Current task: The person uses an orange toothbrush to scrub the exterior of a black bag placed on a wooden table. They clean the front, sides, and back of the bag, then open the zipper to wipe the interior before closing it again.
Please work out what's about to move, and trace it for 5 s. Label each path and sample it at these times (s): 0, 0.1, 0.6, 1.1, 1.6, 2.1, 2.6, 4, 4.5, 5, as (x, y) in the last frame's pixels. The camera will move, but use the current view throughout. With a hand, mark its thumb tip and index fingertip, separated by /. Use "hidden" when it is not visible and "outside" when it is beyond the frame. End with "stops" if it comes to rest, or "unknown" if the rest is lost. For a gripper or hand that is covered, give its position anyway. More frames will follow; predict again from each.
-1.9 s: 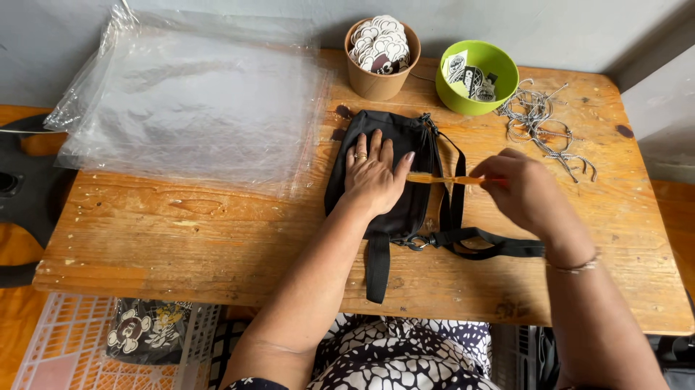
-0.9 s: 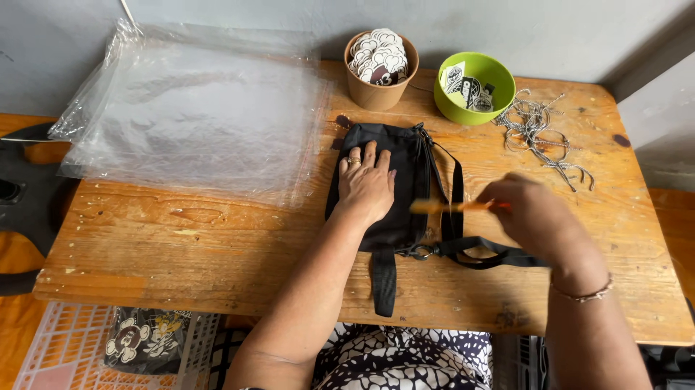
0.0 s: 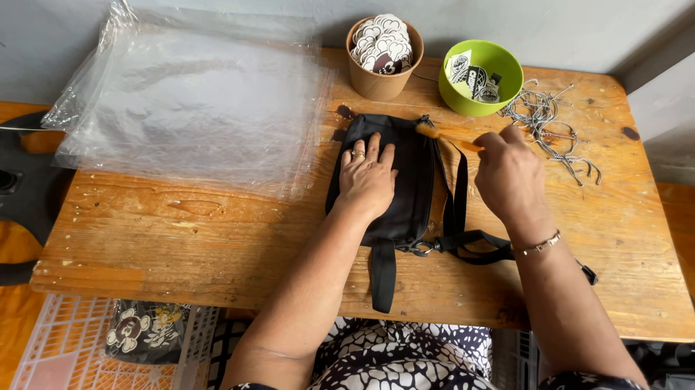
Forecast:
orange toothbrush: (460, 143) (456, 145) (381, 221) (434, 223) (496, 169) (524, 178) stops
left hand: (394, 172)/(390, 149) (396, 171)/(390, 149) (398, 132)/(389, 141) (401, 143)/(386, 167) (412, 173)/(390, 158) (433, 189)/(414, 179) (410, 176)/(405, 170) (413, 168)/(406, 164) (402, 173)/(401, 165) (403, 172)/(402, 166)
right hand: (482, 156)/(477, 146) (479, 158)/(474, 149) (404, 213)/(394, 215) (458, 214)/(448, 214) (498, 178)/(500, 164) (446, 184)/(466, 179) (464, 180)/(465, 174) (418, 206)/(414, 215) (411, 200)/(405, 200) (424, 133)/(429, 139)

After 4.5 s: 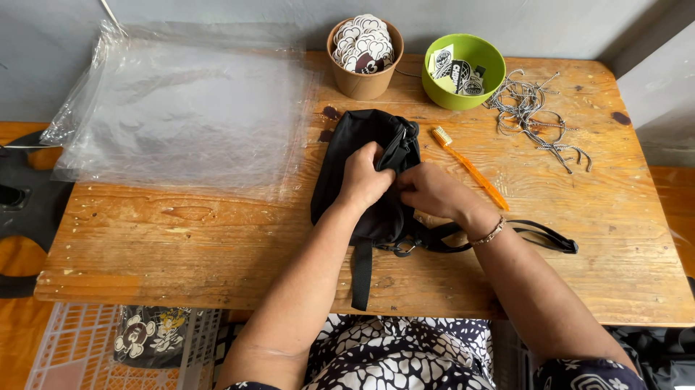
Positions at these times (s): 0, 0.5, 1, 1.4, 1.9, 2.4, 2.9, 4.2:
left hand: (389, 170)/(388, 162) (390, 169)/(389, 163) (403, 169)/(391, 159) (395, 160)/(389, 158) (412, 177)/(394, 163) (403, 183)/(391, 162) (402, 186)/(390, 162) (408, 196)/(411, 184)
right hand: (400, 196)/(395, 196) (410, 129)/(415, 135) (399, 129)/(403, 142) (421, 166)/(416, 164) (463, 236)/(457, 226) (475, 201)/(472, 190) (527, 187)/(505, 188) (449, 112)/(442, 105)

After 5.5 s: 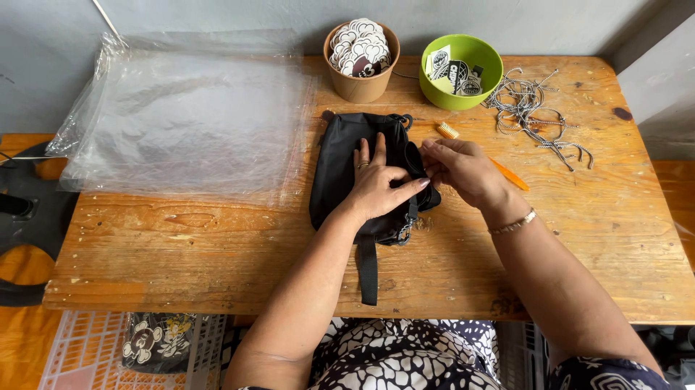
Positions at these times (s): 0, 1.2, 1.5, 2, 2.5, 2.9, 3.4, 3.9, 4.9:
black zippered bag with strap: (365, 178) (364, 176) (361, 177) (353, 170) (353, 168) (354, 167) (354, 167) (354, 169) (356, 172)
left hand: (426, 183)/(415, 185) (421, 177)/(396, 157) (402, 171)/(383, 164) (384, 156)/(374, 161) (385, 151)/(379, 155) (381, 150)/(374, 153) (378, 150)/(372, 153) (395, 155)/(386, 151) (372, 142)/(361, 129)
right hand: (423, 142)/(419, 154) (421, 166)/(423, 173) (407, 159)/(412, 173) (401, 157)/(401, 147) (390, 160)/(384, 147) (390, 144)/(390, 164) (392, 144)/(391, 159) (390, 153)/(382, 152) (389, 149)/(404, 165)

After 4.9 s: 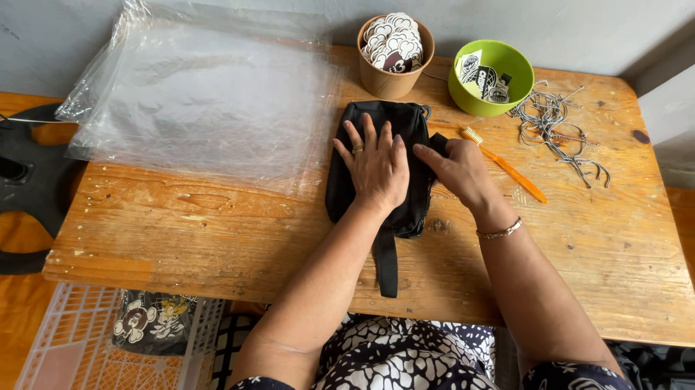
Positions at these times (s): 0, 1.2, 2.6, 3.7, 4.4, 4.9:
left hand: (399, 139)/(386, 125) (403, 139)/(393, 125) (408, 144)/(396, 118) (407, 154)/(397, 115) (416, 161)/(394, 119) (418, 163)/(402, 121)
right hand: (415, 147)/(426, 166) (415, 163)/(411, 154) (410, 140)/(405, 146) (407, 129)/(394, 134) (399, 133)/(388, 140) (409, 129)/(399, 138)

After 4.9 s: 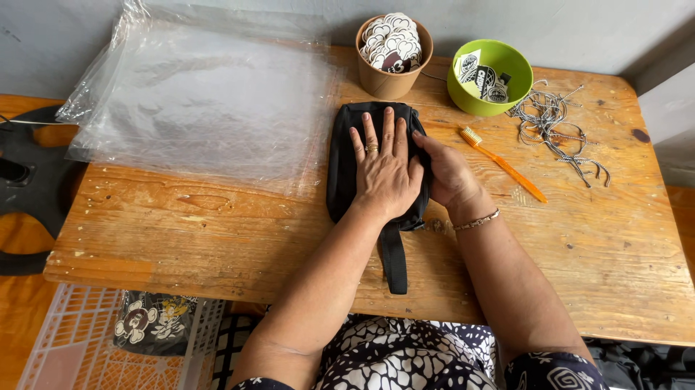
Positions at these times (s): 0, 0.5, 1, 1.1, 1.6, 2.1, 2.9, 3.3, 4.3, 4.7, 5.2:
black zippered bag with strap: (378, 166) (378, 166) (375, 165) (375, 164) (376, 164) (373, 164) (398, 171) (396, 170) (402, 169) stops
orange toothbrush: (504, 165) (504, 165) (504, 165) (504, 165) (504, 165) (504, 165) (493, 153) (485, 134) (467, 145) (436, 195) (453, 176)
left hand: (416, 163)/(401, 121) (416, 160)/(401, 122) (411, 162)/(400, 128) (411, 163)/(400, 130) (410, 169)/(399, 131) (418, 173)/(400, 133) (436, 190)/(403, 145) (429, 206)/(411, 149) (424, 212)/(382, 147) (424, 211)/(386, 143) (425, 212)/(387, 151)
right hand: (407, 129)/(398, 138) (420, 154)/(415, 155) (412, 161)/(408, 162) (412, 158)/(415, 152) (410, 153)/(413, 136) (400, 144)/(395, 124) (496, 164)/(497, 157) (487, 142)/(481, 132) (473, 149)/(469, 136) (447, 189)/(445, 187) (465, 173)/(462, 168)

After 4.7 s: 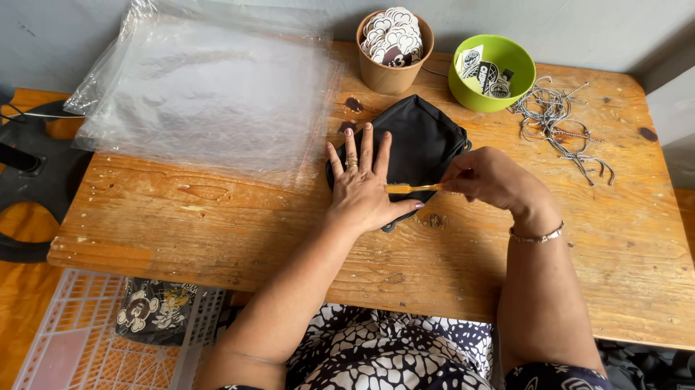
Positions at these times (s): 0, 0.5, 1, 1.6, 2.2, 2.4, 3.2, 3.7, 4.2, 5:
orange toothbrush: (432, 187) (451, 170) (472, 152) (493, 120) (423, 139) (429, 129) (438, 130) (471, 121) (466, 134) (490, 160)
left hand: (420, 204)/(383, 134) (420, 204)/(385, 143) (418, 208)/(374, 133) (424, 208)/(382, 143) (427, 207)/(378, 148) (426, 208)/(377, 147) (436, 222)/(372, 133) (430, 206)/(381, 141) (425, 195)/(377, 136) (401, 175)/(386, 144)
right hand: (445, 183)/(442, 180) (464, 167)/(461, 162) (484, 157)/(482, 150) (494, 129)/(502, 118) (427, 150)/(432, 137) (437, 135)/(438, 133) (445, 140)/(446, 133) (481, 131)/(478, 124) (477, 142)/(476, 132) (511, 171)/(503, 160)

